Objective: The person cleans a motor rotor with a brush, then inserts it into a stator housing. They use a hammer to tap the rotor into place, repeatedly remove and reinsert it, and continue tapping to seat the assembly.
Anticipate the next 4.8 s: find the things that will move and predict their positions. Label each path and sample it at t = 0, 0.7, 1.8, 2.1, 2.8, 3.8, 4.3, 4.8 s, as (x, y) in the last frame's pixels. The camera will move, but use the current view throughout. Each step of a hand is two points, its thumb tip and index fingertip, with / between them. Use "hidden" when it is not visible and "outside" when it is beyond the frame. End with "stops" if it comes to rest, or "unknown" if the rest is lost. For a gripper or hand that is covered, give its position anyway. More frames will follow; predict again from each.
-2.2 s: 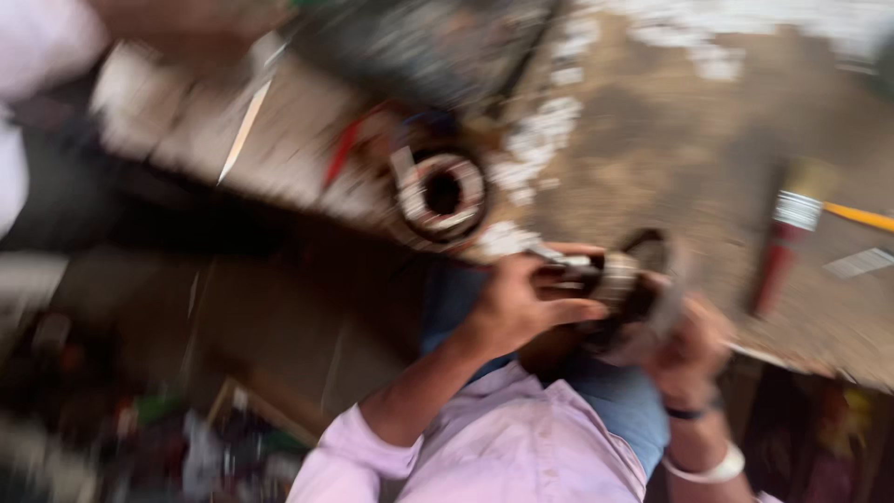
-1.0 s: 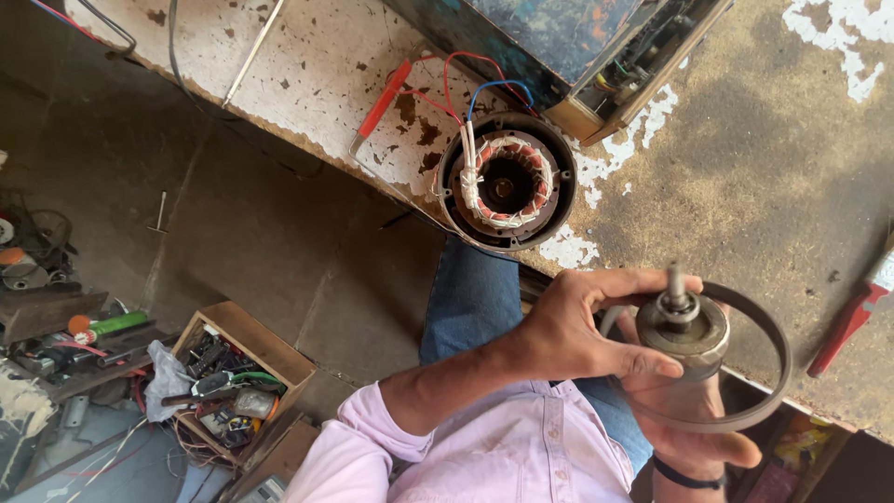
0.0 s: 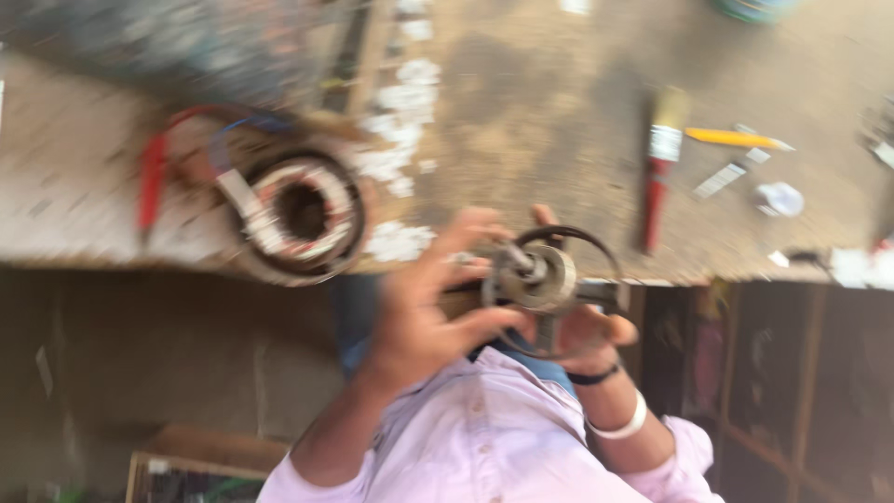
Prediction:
metal rotor with shaft and round end bracket: (545, 282) (649, 253) (664, 279) (662, 279) (657, 272) hidden hidden (651, 240)
orange stator housing with windings and red handle: (299, 214) (305, 219) (368, 235) (458, 273) (490, 262) hidden hidden (509, 245)
left hand: (502, 323)/(477, 246) (358, 263)/(209, 215) (422, 275)/(271, 185) (512, 320)/(402, 223) (523, 297)/(376, 191) unknown
right hand: (633, 333)/(543, 208) (720, 299)/(655, 197) (726, 324)/(667, 204) (721, 324)/(662, 206) (722, 310)/(672, 194) unknown

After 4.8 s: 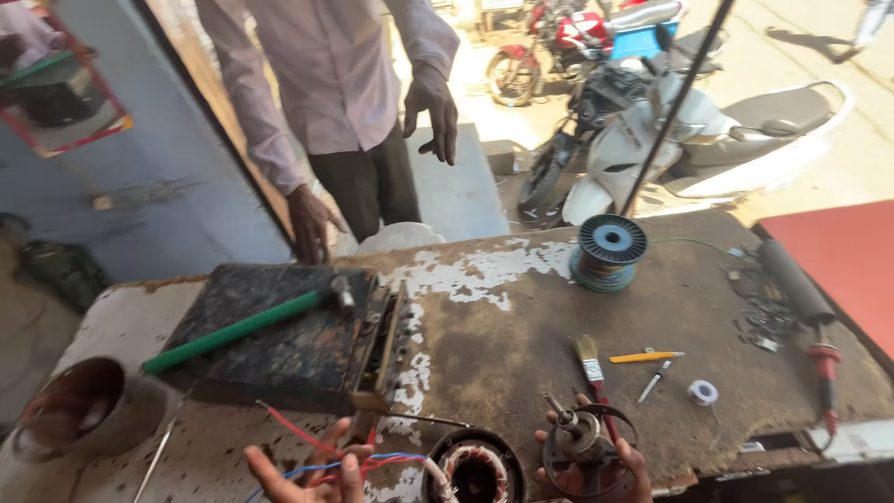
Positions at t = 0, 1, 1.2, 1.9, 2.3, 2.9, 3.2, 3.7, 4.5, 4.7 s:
metal rotor with shaft and round end bracket: (583, 443) (532, 432) (521, 432) (569, 434) (495, 450) (549, 370) (563, 382) stops
orange stator housing with windings and red handle: (475, 474) (475, 474) (475, 474) (475, 474) (475, 474) (475, 474) (475, 474) (472, 474) (484, 489) (486, 494)
left hand: (346, 446)/(260, 440) (379, 448)/(346, 408) (406, 500)/(337, 489) outside outside outside/(439, 477) outside/(462, 468) (448, 493)/(463, 477) outside/(453, 498) (449, 496)/(460, 495)
right hand: (628, 440)/(583, 400) (536, 432)/(528, 398) (521, 434)/(515, 399) (571, 451)/(574, 379) (510, 481)/(489, 396) (558, 401)/(552, 362) (572, 404)/(575, 350) outside/(518, 500) outside/(488, 502) outside

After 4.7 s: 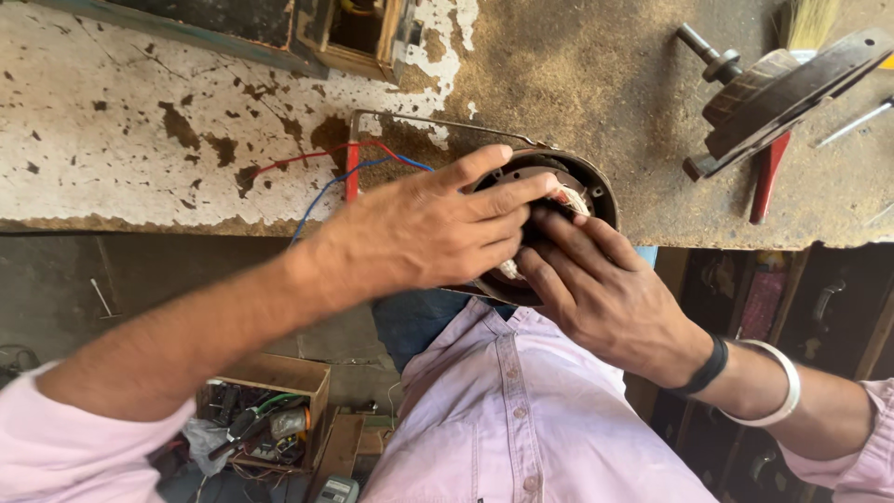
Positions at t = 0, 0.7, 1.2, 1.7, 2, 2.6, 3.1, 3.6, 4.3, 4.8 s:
metal rotor with shaft and round end bracket: (773, 102) (773, 102) (773, 102) (773, 102) (773, 102) (773, 102) (773, 102) (773, 102) (797, 79) (876, 127)
orange stator housing with windings and red handle: (542, 228) (548, 220) (550, 203) (552, 195) (549, 168) (540, 177) (547, 166) (548, 154) stops
left hand: (485, 225)/(502, 226) (512, 242)/(508, 229) (527, 224)/(502, 214) (518, 220)/(508, 208) (529, 215)/(522, 198) (516, 212)/(523, 205) (506, 210)/(523, 186) (507, 260)/(538, 194) (419, 108)/(402, 76) (446, 155)/(438, 141)
right hand: (552, 290)/(533, 249) (581, 257)/(548, 242) (603, 239)/(558, 226) (566, 277)/(559, 212) (580, 238)/(563, 194) (584, 245)/(565, 203) (580, 240)/(556, 187) (627, 246)/(635, 176) (753, 103)/(891, 35) (789, 176)/(881, 86)

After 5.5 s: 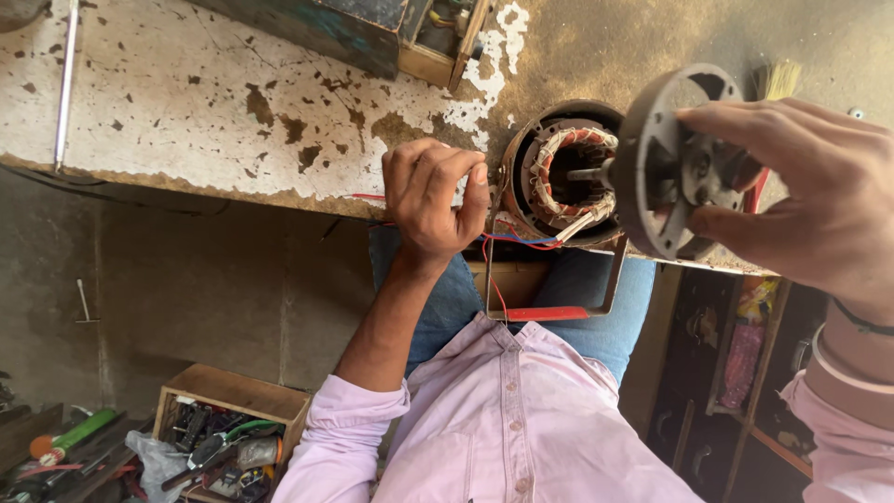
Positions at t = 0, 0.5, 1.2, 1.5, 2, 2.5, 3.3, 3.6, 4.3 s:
metal rotor with shaft and round end bracket: (670, 165) (645, 166) (613, 168) (610, 164) (616, 166) (615, 156) (606, 192) (604, 220) (603, 228)
orange stator housing with windings and red handle: (570, 176) (570, 176) (570, 176) (570, 176) (570, 176) (570, 176) (553, 187) (557, 199) (561, 207)
left hand: (482, 163)/(476, 158) (482, 167)/(478, 159) (480, 166)/(476, 158) (479, 166)/(475, 159) (479, 162)/(465, 129) (511, 185)/(469, 131) (503, 174)/(498, 156) (508, 185)/(503, 157) (521, 207)/(512, 161)
right hand: (680, 204)/(683, 117) (658, 210)/(644, 117) (625, 216)/(611, 124) (615, 212)/(609, 117) (620, 207)/(615, 117) (616, 200)/(614, 106) (603, 241)/(599, 153) (597, 263)/(592, 182) (604, 273)/(597, 194)

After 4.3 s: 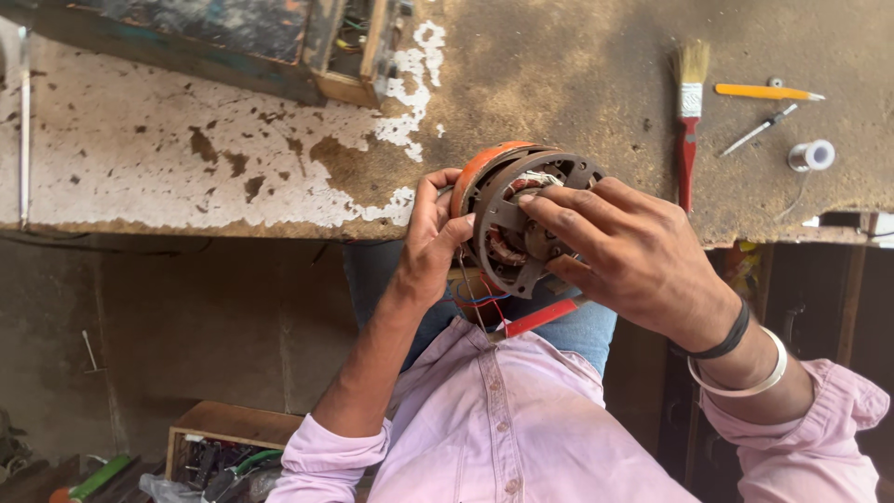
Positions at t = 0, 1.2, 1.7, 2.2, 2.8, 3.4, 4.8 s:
metal rotor with shaft and round end bracket: (538, 226) (530, 263) (525, 260) (519, 272) (547, 304) (540, 326) (539, 317)
orange stator housing with windings and red handle: (511, 212) (503, 252) (504, 253) (498, 257) (522, 262) (519, 279) (516, 271)
left hand: (473, 217)/(465, 174) (465, 267)/(474, 201) (446, 258)/(479, 204) (476, 295)/(472, 209) (500, 328)/(477, 225) (520, 355)/(481, 243) (518, 332)/(484, 234)
right hand: (554, 269)/(528, 195) (558, 306)/(507, 236) (557, 312)/(513, 244) (552, 333)/(520, 271) (555, 325)/(566, 198) (555, 367)/(564, 220) (549, 343)/(557, 226)

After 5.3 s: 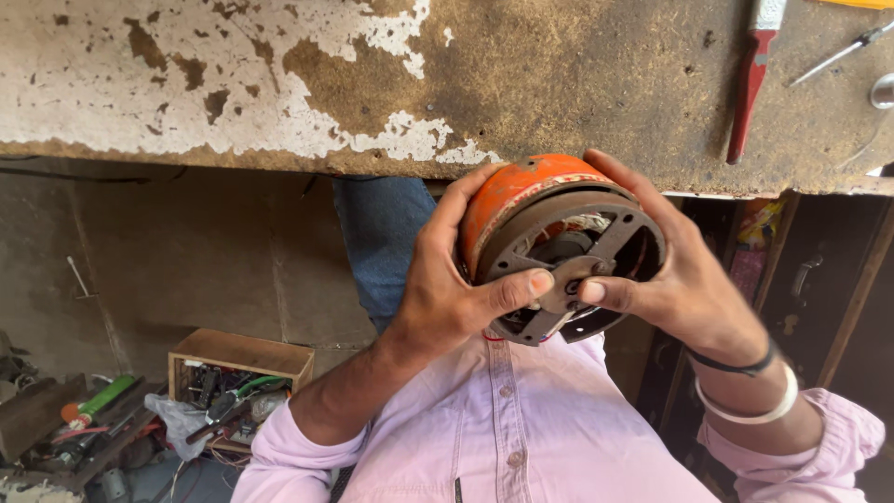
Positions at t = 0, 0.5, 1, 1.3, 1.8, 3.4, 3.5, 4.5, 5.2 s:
metal rotor with shaft and round end bracket: (570, 271) (569, 271) (556, 252) (522, 252) (515, 219) (496, 241) (498, 244) (514, 231) (519, 241)
orange stator housing with windings and red handle: (545, 217) (546, 218) (540, 230) (531, 229) (514, 196) (472, 214) (474, 218) (477, 210) (483, 222)
hammer with green ribbed handle: hidden hidden hidden hidden hidden outside outside (682, 285) (757, 394)
left hand: (545, 283)/(509, 167) (545, 280)/(512, 167) (516, 248)/(510, 170) (476, 239)/(484, 169) (483, 218)/(462, 130) (450, 254)/(433, 148) (449, 252)/(432, 146) (470, 235)/(453, 140) (476, 248)/(462, 153)
right hand: (582, 303)/(597, 161) (585, 298)/(595, 162) (642, 247)/(591, 162) (755, 198)/(672, 139) (713, 298)/(722, 222) outside outside (697, 291)/(661, 224) (668, 334)/(644, 277)

